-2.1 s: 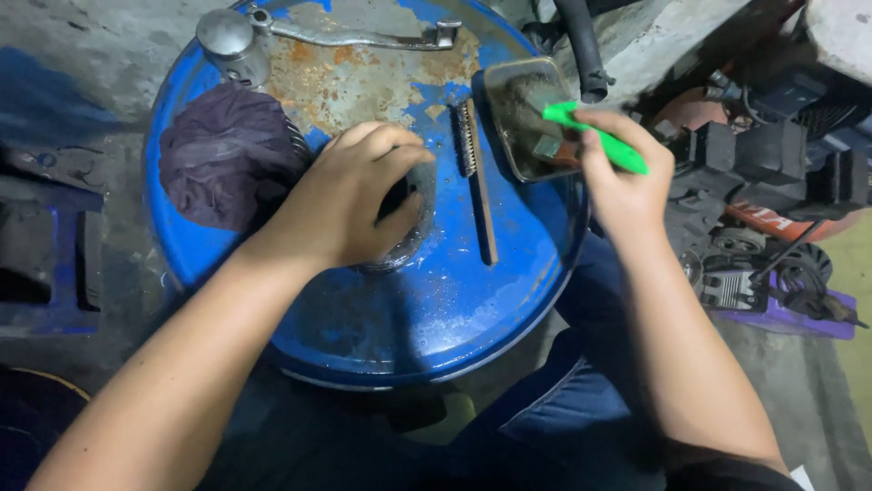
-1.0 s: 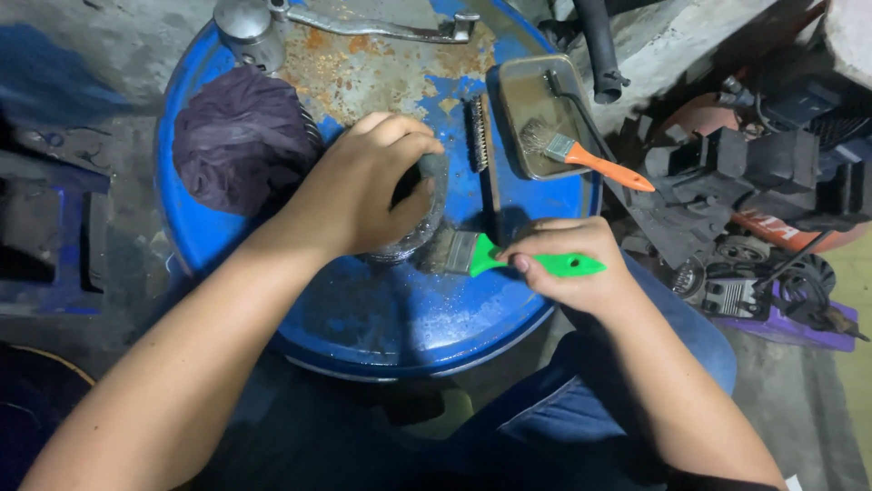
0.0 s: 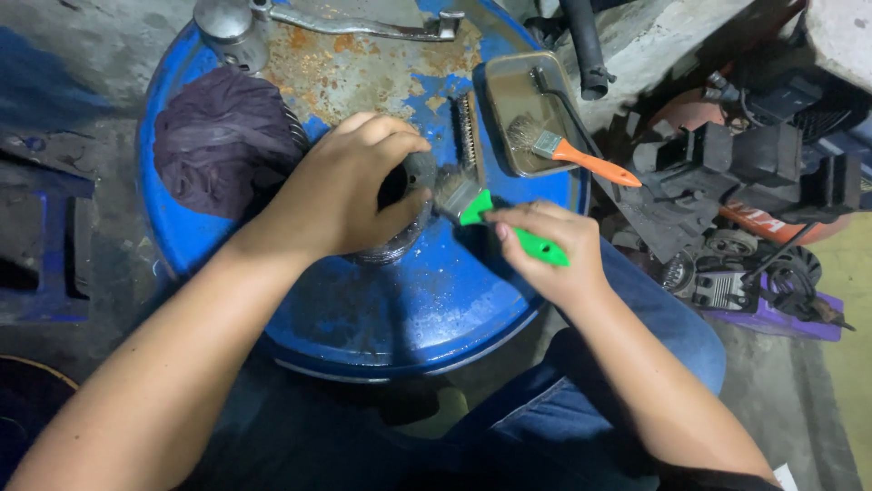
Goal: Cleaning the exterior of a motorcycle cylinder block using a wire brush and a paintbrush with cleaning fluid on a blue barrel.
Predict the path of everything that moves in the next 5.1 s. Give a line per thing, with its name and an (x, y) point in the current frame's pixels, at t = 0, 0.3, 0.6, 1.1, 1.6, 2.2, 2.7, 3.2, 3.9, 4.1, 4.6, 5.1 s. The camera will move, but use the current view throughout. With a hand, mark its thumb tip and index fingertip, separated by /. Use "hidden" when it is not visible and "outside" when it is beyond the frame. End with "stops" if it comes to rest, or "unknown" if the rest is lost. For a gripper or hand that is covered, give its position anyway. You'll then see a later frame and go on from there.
green-handled paintbrush: (496, 218) (488, 265) (466, 305) (462, 290) (493, 277) (486, 278) (458, 314) (506, 256) (475, 301) (481, 305) (490, 261) (461, 301)
left hand: (428, 191)/(427, 147) (428, 191)/(427, 145) (428, 194)/(429, 153) (427, 193)/(427, 150) (421, 207)/(431, 158) (429, 185)/(422, 146) stops
right hand: (498, 226)/(490, 222) (489, 273)/(480, 271) (463, 317)/(451, 307) (463, 303)/(455, 292) (501, 281)/(489, 284) (496, 292)/(485, 284) (469, 337)/(461, 322) (511, 268)/(503, 263) (482, 318)/(467, 309) (487, 316)/(476, 312) (491, 269)/(486, 267) (463, 313)/(458, 307)

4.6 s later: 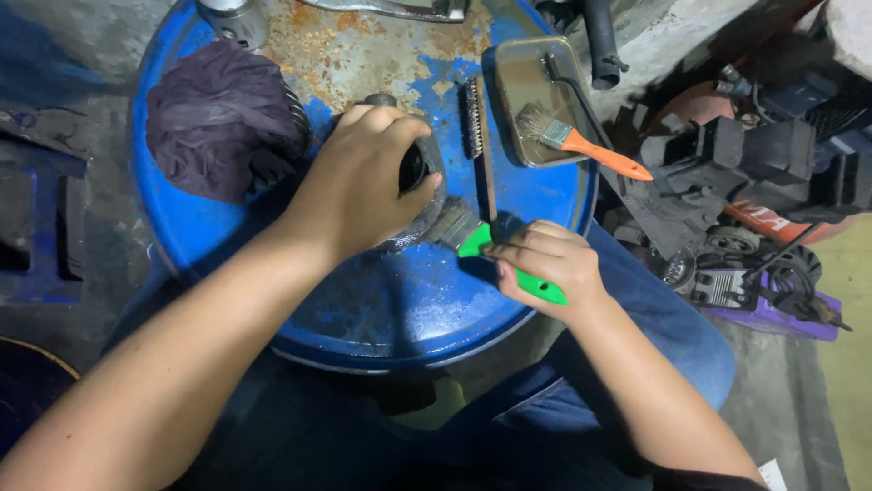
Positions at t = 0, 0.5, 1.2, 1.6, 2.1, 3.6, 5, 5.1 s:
green-handled paintbrush: (493, 254) (463, 294) (487, 263) (448, 302) (486, 278) (466, 298) (516, 218) (515, 214)
right hand: (494, 262)/(489, 259) (464, 307)/(459, 300) (484, 276)/(482, 271) (454, 318)/(446, 310) (490, 299)/(482, 289) (477, 312)/(461, 303) (526, 221)/(512, 219) (526, 217)/(513, 216)

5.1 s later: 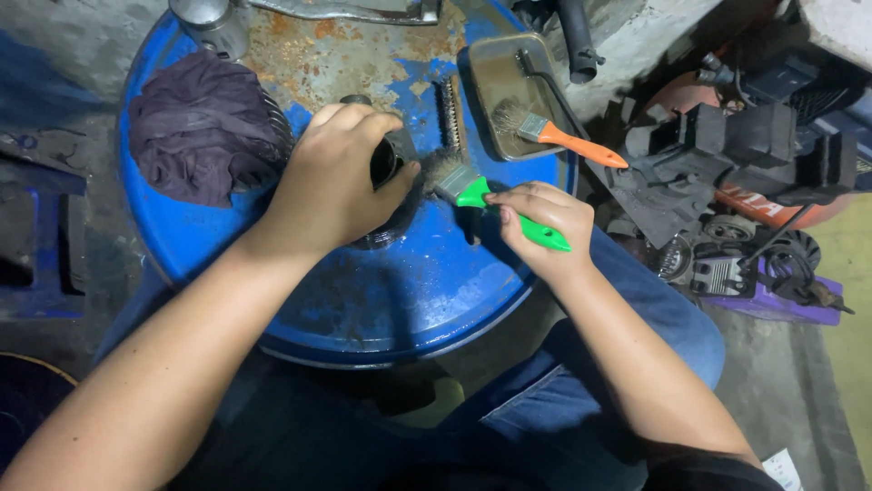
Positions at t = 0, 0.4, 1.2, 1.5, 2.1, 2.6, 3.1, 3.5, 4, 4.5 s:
green-handled paintbrush: (492, 205) (536, 125) (548, 74) (582, 72) (565, 117) (480, 236) (495, 224) (462, 266) (478, 267) (465, 280)
left hand: (413, 166)/(399, 122) (415, 167)/(401, 125) (378, 200)/(413, 126) (369, 199)/(406, 128) (403, 158)/(375, 93) (419, 170)/(407, 96) (418, 165)/(427, 125) (423, 153)/(425, 127) (441, 157)/(406, 129) (438, 201)/(450, 151)
right hand: (502, 207)/(490, 206) (538, 129)/(539, 127) (561, 55)/(557, 69) (615, 37)/(582, 61) (613, 84)/(574, 104) (495, 233)/(482, 235) (508, 231)/(496, 230) (472, 283)/(463, 276) (482, 285)/(473, 276) (472, 296)/(464, 285)

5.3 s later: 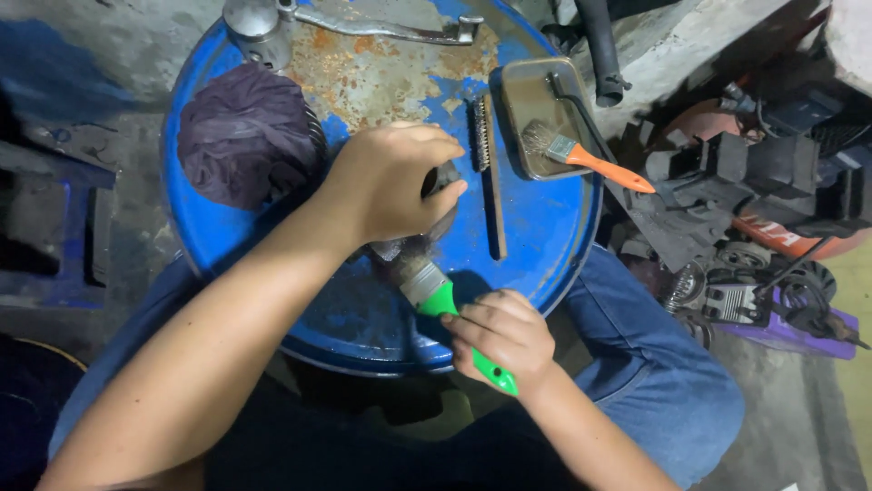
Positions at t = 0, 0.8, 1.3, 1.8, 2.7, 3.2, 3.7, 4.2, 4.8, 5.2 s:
green-handled paintbrush: (448, 316) (442, 331) (495, 283) (485, 289) (455, 304) (450, 312) (497, 270) (501, 248) (487, 286) (501, 256)
right hand: (453, 341)/(448, 326) (451, 354)/(442, 340) (499, 302)/(491, 295) (489, 306)/(482, 299) (461, 323)/(456, 312) (450, 335)/(447, 320) (495, 290)/(492, 279) (494, 266)/(493, 250) (487, 305)/(484, 293) (497, 276)/(494, 263)

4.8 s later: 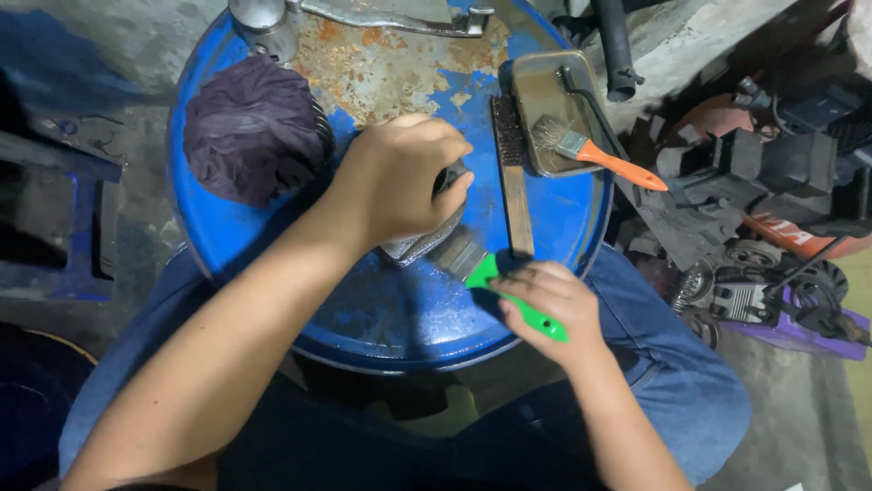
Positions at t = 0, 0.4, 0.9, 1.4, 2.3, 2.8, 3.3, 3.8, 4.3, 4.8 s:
green-handled paintbrush: (496, 284) (511, 254) (516, 266) (606, 130) (564, 129) stops
wooden-handled wire brush: (512, 176) (512, 176) (512, 176) (512, 176) (515, 171) (507, 176) (499, 181) (491, 182) (492, 175) (519, 189)
right hand: (496, 303)/(492, 291) (506, 274)/(503, 260) (517, 284)/(512, 275) (592, 145)/(597, 132) (511, 244)/(540, 240) (530, 247)/(553, 243) (511, 265)/(535, 259) (500, 266)/(523, 266) (503, 240)/(533, 233) (550, 241)/(566, 217)

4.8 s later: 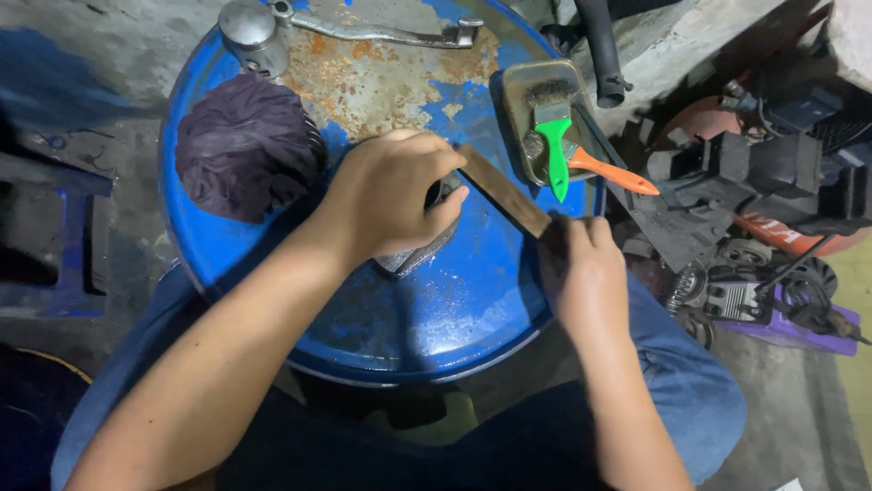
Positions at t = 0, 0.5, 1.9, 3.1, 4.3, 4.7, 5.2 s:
wooden-handled wire brush: (511, 200) (548, 248) (509, 206) (495, 230) (434, 263) (486, 242) (443, 252)
left hand: (464, 189)/(455, 174) (461, 188)/(455, 165) (455, 187)/(450, 175) (448, 174)/(438, 184) (436, 169)/(421, 190) (441, 170)/(432, 185) (436, 168)/(420, 189)
right hand: (543, 248)/(559, 224) (595, 282)/(612, 265) (517, 214)/(542, 185) (511, 238)/(547, 216) (437, 271)/(475, 258) (500, 248)/(536, 228) (448, 258)/(485, 240)

